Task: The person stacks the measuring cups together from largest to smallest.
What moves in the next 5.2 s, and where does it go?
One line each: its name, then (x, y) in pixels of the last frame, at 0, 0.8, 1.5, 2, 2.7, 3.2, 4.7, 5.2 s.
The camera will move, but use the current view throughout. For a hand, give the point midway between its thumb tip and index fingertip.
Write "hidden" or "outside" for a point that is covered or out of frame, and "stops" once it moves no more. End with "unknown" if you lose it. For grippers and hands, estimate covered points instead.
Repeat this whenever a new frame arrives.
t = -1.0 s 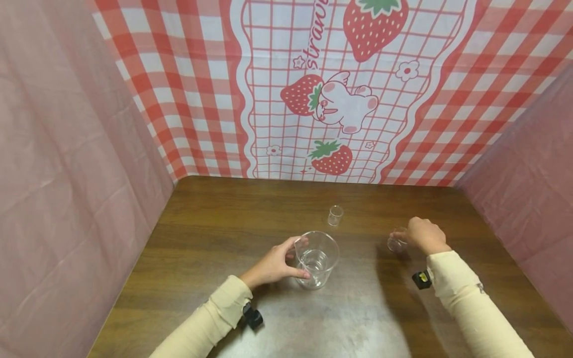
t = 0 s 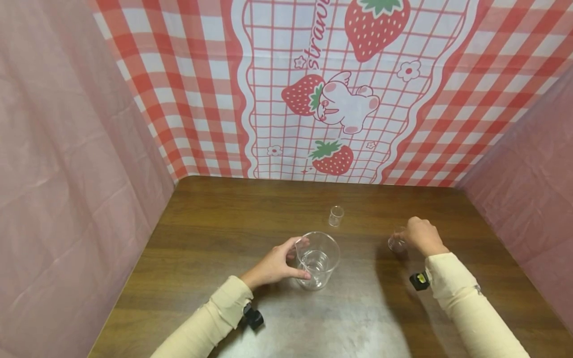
medium clear measuring cup: (397, 241) (398, 237) (398, 234) (399, 232) (399, 228) (399, 225) (393, 220) (391, 218)
right hand: (404, 238) (404, 236) (403, 232) (404, 228) (403, 224) (403, 220) (398, 213) (395, 214)

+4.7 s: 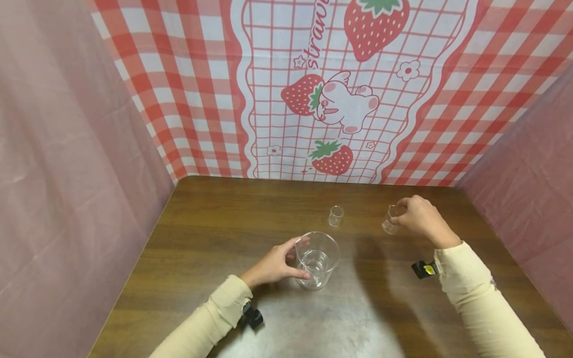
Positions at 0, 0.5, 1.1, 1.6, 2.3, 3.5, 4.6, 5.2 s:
medium clear measuring cup: (393, 220) (390, 218) (389, 216) (388, 215) (386, 214) (376, 212) (366, 215) (358, 218)
right hand: (397, 213) (394, 213) (394, 211) (392, 210) (389, 209) (381, 208) (369, 209) (361, 215)

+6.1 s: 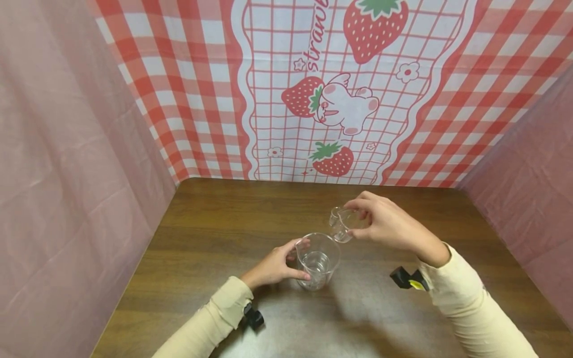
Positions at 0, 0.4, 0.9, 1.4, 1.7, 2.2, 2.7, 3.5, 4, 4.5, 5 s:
medium clear measuring cup: (345, 225) (340, 227) (336, 231) (331, 235) (328, 239) (323, 244) (320, 250) (315, 257) (314, 260) (313, 263) (313, 264)
right hand: (352, 220) (346, 223) (340, 226) (333, 231) (331, 236) (326, 242) (325, 248) (319, 255) (318, 256) stops

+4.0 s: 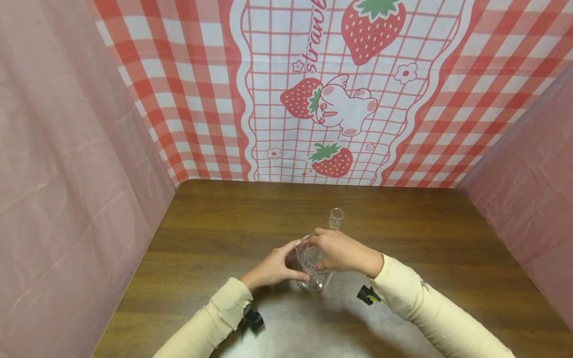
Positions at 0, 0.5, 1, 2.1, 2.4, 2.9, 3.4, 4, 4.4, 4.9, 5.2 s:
right hand: (317, 257) (315, 259) (314, 258) (315, 262) (316, 262) (315, 261) (314, 260) (316, 258) (315, 255) (318, 249) (318, 243)

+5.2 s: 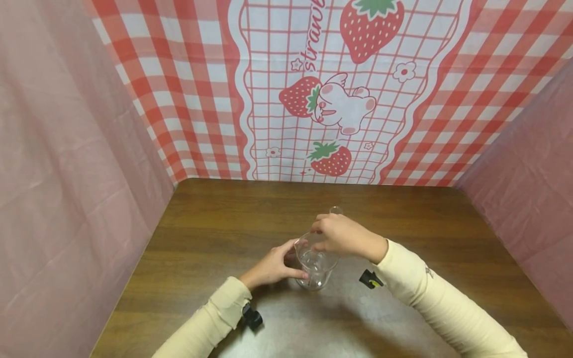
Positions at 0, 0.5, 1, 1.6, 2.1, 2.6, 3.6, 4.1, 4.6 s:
right hand: (317, 242) (320, 232) (322, 227) (326, 221) (330, 216) (331, 213) (337, 207) (341, 203) (342, 203)

